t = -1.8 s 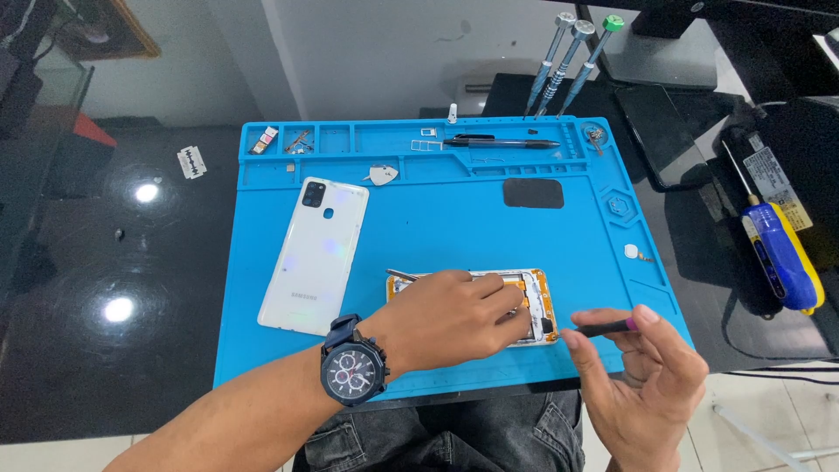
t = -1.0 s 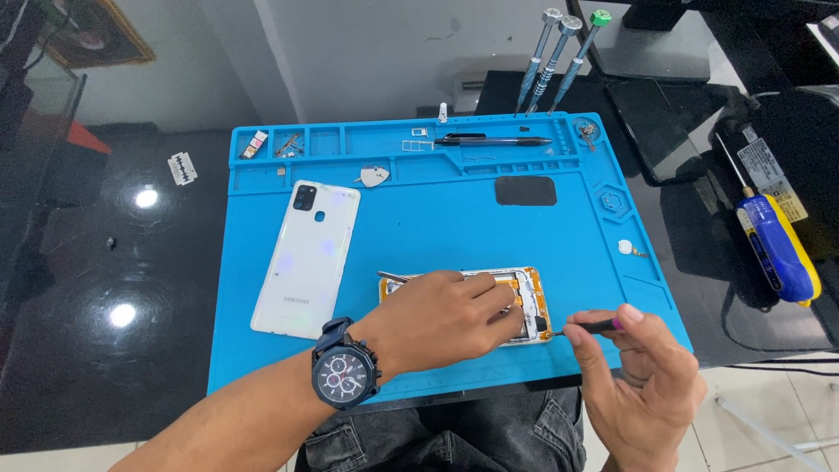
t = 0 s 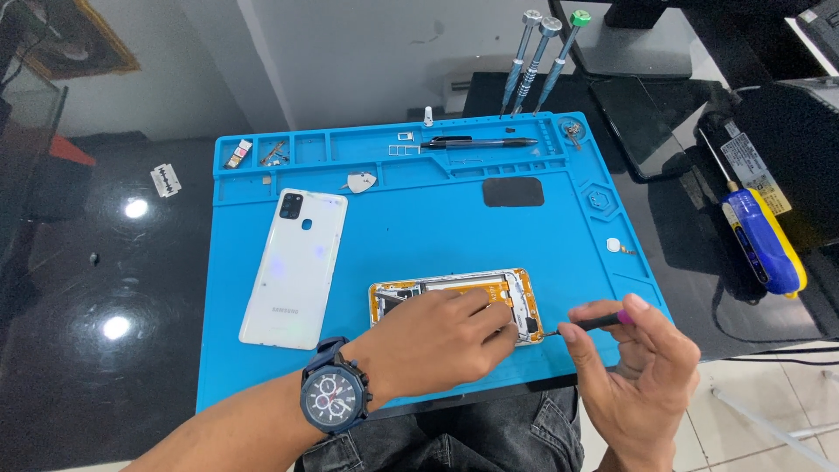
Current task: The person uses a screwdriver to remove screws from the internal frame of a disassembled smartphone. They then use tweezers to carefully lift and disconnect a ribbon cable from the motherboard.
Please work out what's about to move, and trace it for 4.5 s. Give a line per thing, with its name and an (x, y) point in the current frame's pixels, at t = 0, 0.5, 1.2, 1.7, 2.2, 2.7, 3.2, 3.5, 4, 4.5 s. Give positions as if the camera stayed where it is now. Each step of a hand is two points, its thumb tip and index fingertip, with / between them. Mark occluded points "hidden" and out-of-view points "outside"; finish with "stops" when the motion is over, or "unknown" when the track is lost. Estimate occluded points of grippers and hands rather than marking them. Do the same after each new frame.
left hand: (496, 332)/(496, 332) (509, 332)/(502, 341) (523, 344)/(509, 348) (524, 340)/(506, 348) (521, 342)/(511, 345) (512, 337)/(505, 336) (505, 332)/(504, 334) (515, 333)/(507, 338) stops
right hand: (564, 329)/(632, 305) (579, 338)/(620, 317) (567, 334)/(627, 313) (573, 339)/(624, 315) (580, 343)/(632, 308) (569, 339)/(619, 308) (582, 339)/(640, 306) (581, 341)/(639, 307) (571, 342)/(627, 312) (568, 340)/(626, 304)

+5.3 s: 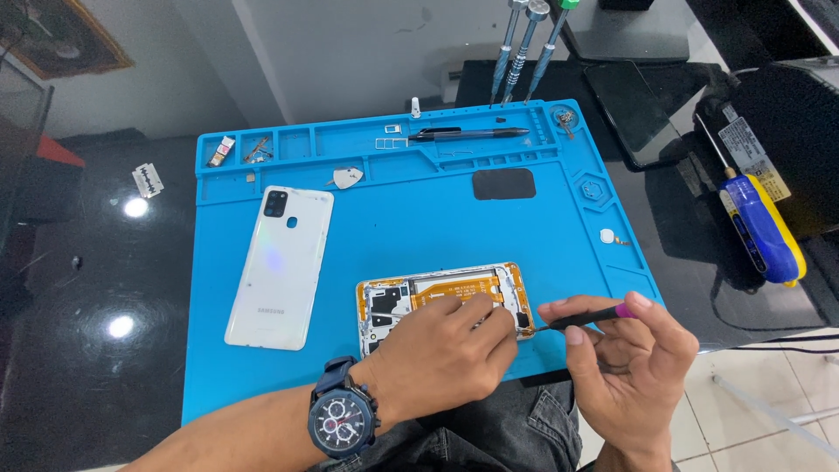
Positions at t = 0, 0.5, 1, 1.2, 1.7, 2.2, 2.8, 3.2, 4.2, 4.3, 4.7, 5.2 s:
right hand: (573, 330)/(629, 301) (561, 332)/(632, 298) (575, 336)/(636, 307) (568, 338)/(631, 314) (561, 334)/(627, 322) (560, 333)/(627, 304) (563, 336)/(620, 309) (558, 336)/(627, 302) (551, 338)/(621, 309) (561, 336)/(620, 302) (569, 335)/(623, 299) (562, 338)/(622, 297)

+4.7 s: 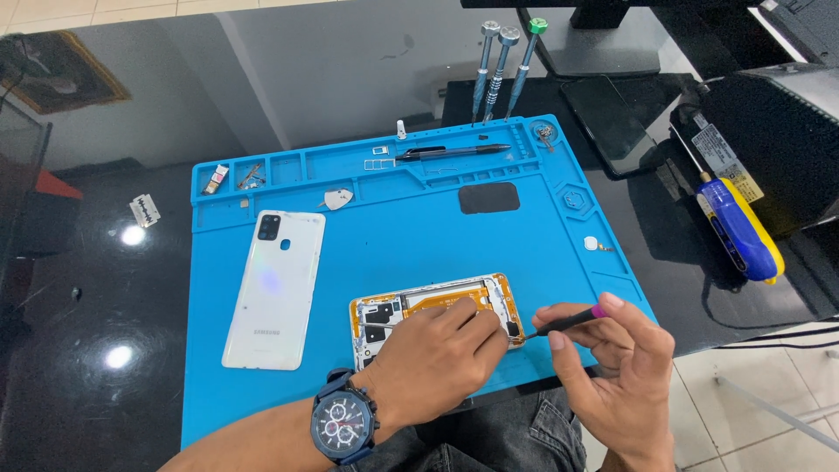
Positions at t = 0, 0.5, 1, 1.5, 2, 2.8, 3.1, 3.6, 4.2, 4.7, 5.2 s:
black screwdriver with pink cap: (566, 321) (566, 323) (569, 323) (568, 329) (601, 326) (642, 304) (648, 302) (644, 303) stops
metal tweezers: hidden hidden hidden hidden hidden (499, 201) (509, 195) (513, 192) stops
left hand: (499, 343)/(489, 344) (500, 345)/(489, 343) (500, 342)/(490, 343) (497, 335)/(486, 346) (487, 332)/(485, 334) (553, 203)/(541, 203) (554, 192)/(564, 191) (562, 207)/(580, 190) (575, 197)/(583, 191) (569, 196)/(594, 201) (569, 200)/(592, 201)
right hand: (556, 341)/(603, 303) (549, 343)/(601, 300) (550, 343)/(603, 302) (547, 349)/(608, 316) (576, 337)/(664, 319) (620, 304)/(706, 297) (624, 304)/(711, 293) (620, 303)/(704, 292) (619, 303)/(700, 295) stops

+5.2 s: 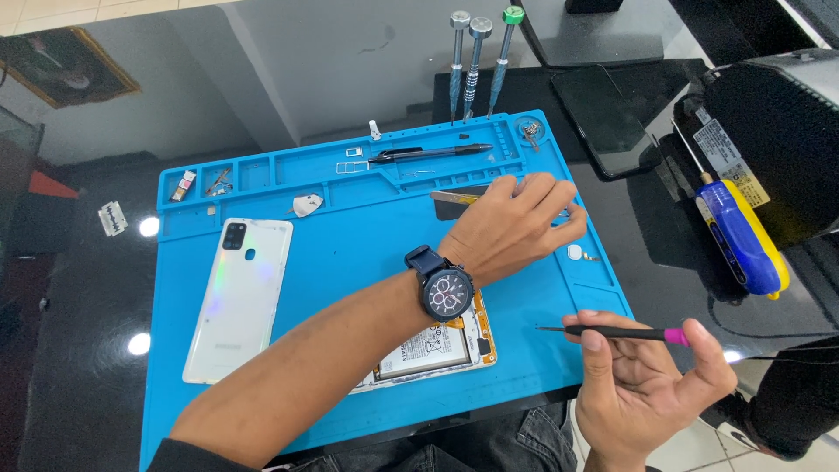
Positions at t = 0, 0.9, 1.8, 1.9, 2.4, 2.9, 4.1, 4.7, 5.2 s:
black screwdriver with pink cap: (613, 332) (614, 331) (573, 345) (543, 335) (512, 321) (495, 313) (481, 312) (484, 312) (496, 308)
metal tweezers: (493, 203) (494, 204) (381, 325) (380, 329) (389, 335) stops
left hand: (550, 207)/(573, 209) (548, 208)/(591, 202) (435, 341)/(446, 327) (428, 340)/(440, 327) (432, 339)/(437, 332) (431, 339)/(433, 337) stops
right hand: (593, 326)/(676, 330) (595, 328)/(679, 325) (553, 344)/(631, 349) (521, 344)/(589, 336) (497, 336)/(544, 312) (488, 329)/(513, 297) (477, 328)/(492, 289) (465, 326)/(497, 290) (484, 322)/(512, 279)

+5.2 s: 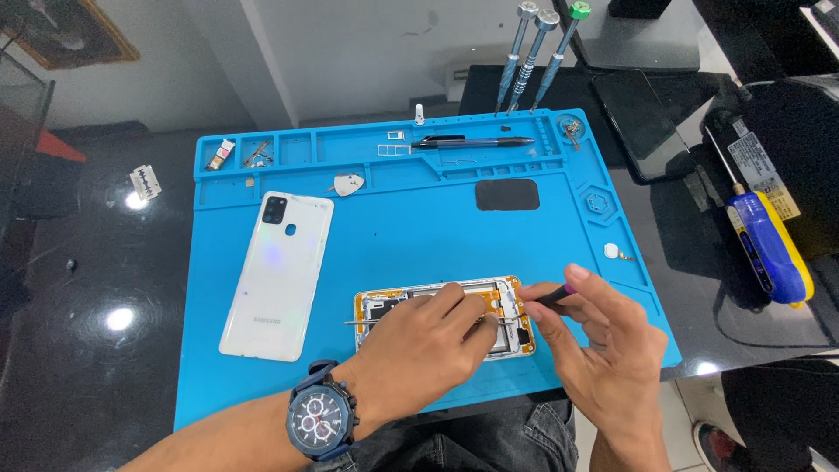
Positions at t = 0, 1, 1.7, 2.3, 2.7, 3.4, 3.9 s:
right hand: (535, 312)/(573, 270) (540, 319)/(569, 279) (534, 316)/(577, 286) (533, 317)/(573, 282) (527, 321)/(574, 290) (534, 317)/(583, 283) (533, 316)/(581, 276)

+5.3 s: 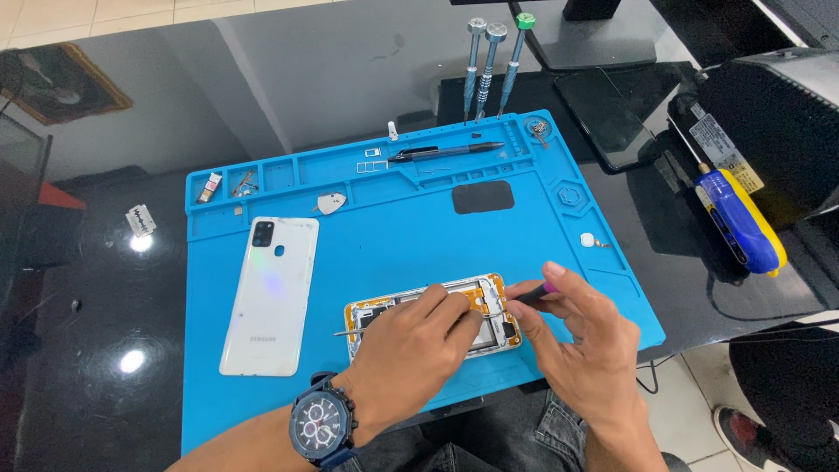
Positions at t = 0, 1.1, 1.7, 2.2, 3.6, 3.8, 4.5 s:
black screwdriver with pink cap: (530, 296) (531, 298) (539, 300) (535, 299) (642, 290) (641, 293) (648, 288)
metal tweezers: (418, 323) (419, 322) (418, 323) (417, 324) (414, 315) (428, 298) (496, 202)
left hand: (467, 328)/(471, 317) (460, 329)/(473, 314) (468, 329)/(473, 311) (466, 330)/(473, 311) (472, 317)/(475, 299) (491, 298)/(486, 284) (545, 200)/(548, 193)
right hand: (515, 313)/(549, 267) (520, 318)/(551, 277) (525, 321)/(571, 279) (518, 324)/(567, 281) (628, 290)/(709, 289) (623, 297)/(703, 287) (636, 294)/(709, 276)

